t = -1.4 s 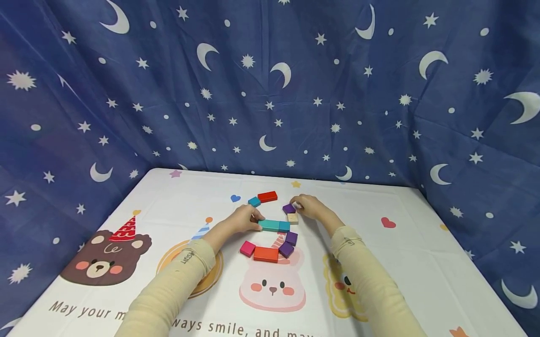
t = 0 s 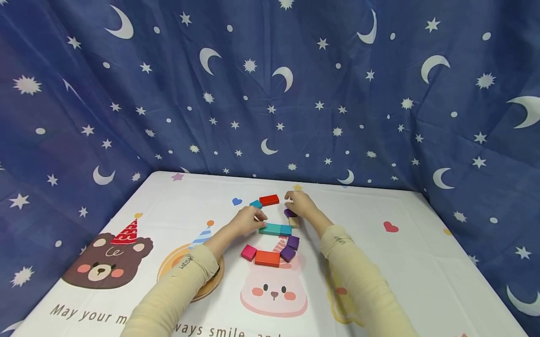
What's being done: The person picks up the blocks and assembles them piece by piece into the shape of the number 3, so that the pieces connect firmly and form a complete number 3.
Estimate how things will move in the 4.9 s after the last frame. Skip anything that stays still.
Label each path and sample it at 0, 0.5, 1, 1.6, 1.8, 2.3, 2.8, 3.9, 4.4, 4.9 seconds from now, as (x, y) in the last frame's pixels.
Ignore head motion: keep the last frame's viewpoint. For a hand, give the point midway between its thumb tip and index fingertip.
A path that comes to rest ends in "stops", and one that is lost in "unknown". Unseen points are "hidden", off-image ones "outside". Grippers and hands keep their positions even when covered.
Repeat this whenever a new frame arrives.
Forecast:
red rectangular block: (269, 200) (269, 200) (269, 199) (270, 202) (270, 200) (275, 196) (280, 196) (283, 196) (284, 200) (281, 200)
left hand: (266, 222) (266, 224) (264, 227) (265, 227) (264, 228) (264, 228) (264, 227) (253, 203) (251, 203) (256, 207)
right hand: (285, 202) (277, 199) (274, 198) (275, 203) (275, 202) (279, 198) (284, 199) stops

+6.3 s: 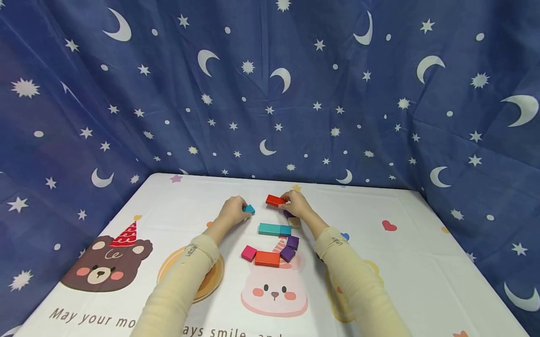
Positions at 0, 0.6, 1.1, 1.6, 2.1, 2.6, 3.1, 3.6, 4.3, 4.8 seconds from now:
small teal square block: (249, 210) (249, 213) (249, 212) (250, 213) (250, 213) (250, 213) (251, 211) (257, 206) stops

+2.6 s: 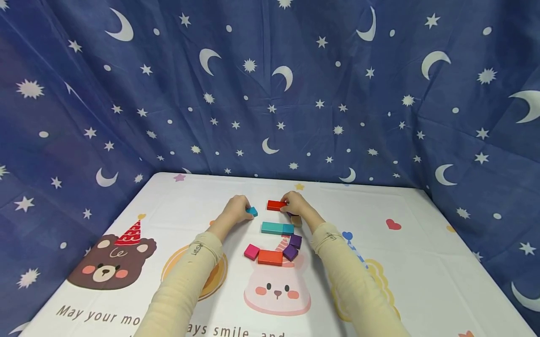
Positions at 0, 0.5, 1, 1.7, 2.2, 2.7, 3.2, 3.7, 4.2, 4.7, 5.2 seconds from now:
small teal square block: (252, 212) (253, 210) (259, 205) stops
left hand: (251, 213) (251, 212) (258, 207) (260, 205) (260, 207) (260, 207) (260, 207) (261, 207) (261, 207) (259, 200) (258, 196)
right hand: (280, 206) (280, 206) (280, 206) (281, 206) (280, 206) (280, 206) (280, 206) (279, 207) (279, 207) (285, 200) (294, 200)

